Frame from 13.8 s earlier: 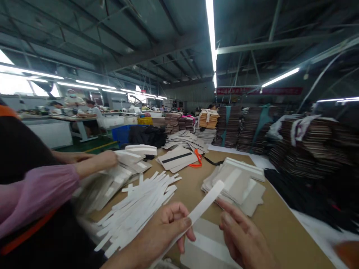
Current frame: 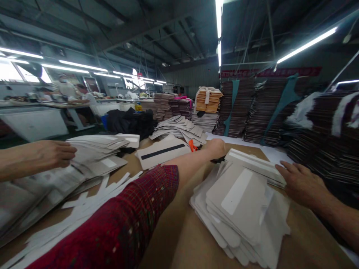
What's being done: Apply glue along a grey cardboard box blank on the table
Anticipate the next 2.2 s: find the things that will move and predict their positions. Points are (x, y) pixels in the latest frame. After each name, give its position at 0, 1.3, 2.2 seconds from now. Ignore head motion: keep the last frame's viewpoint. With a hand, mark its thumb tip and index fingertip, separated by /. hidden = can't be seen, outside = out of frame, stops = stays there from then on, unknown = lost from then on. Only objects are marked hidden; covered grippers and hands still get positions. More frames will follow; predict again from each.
grey cardboard box blank: (238, 194) (237, 189) outside
left hand: (227, 153)/(223, 149) (218, 189)/(211, 187) unknown
right hand: (285, 178)/(274, 169) (255, 192)/(258, 192) outside

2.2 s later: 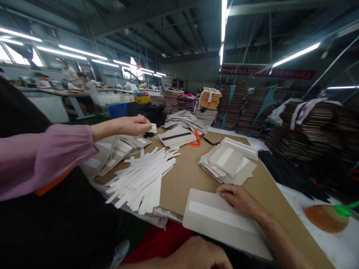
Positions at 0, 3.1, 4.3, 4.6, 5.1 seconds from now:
grey cardboard box blank: (224, 220) (212, 211) stops
glue bottle with green nozzle: (326, 217) (224, 190) (200, 176) (198, 172) (197, 170)
left hand: outside (197, 215)/(193, 200) stops
right hand: (220, 194)/(217, 197) (230, 188)/(231, 187) (200, 180)/(208, 175) (199, 177)/(205, 175) (198, 174)/(203, 174)

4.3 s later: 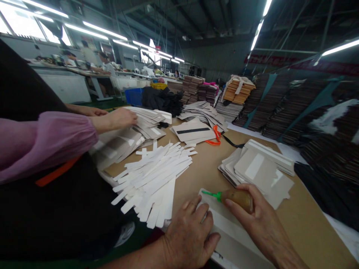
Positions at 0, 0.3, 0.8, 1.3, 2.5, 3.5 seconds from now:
glue bottle with green nozzle: (237, 200) (236, 195) (234, 192) (232, 191) (261, 205) (291, 220)
left hand: (220, 238)/(213, 218) (219, 238)/(213, 218) (217, 237)/(213, 218) (216, 237)/(213, 218) (215, 232)/(213, 219) (213, 229)/(214, 218)
right hand: (228, 198)/(236, 190) (228, 193)/(233, 191) (226, 190)/(231, 189) (226, 189)/(231, 189) (253, 201)/(258, 202) (280, 216)/(284, 214)

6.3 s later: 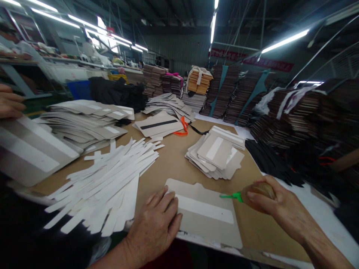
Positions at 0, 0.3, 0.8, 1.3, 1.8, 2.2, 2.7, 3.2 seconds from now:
glue bottle with green nozzle: (257, 194) (251, 191) (248, 191) (245, 191) (241, 191) (247, 191) (230, 187) (209, 181)
right hand: (249, 191)/(253, 188) (244, 190)/(247, 187) (240, 188)/(243, 185) (238, 187)/(241, 185) (235, 187)/(237, 184) (239, 188)/(242, 186) (225, 184)/(228, 181) (202, 179)/(206, 176)

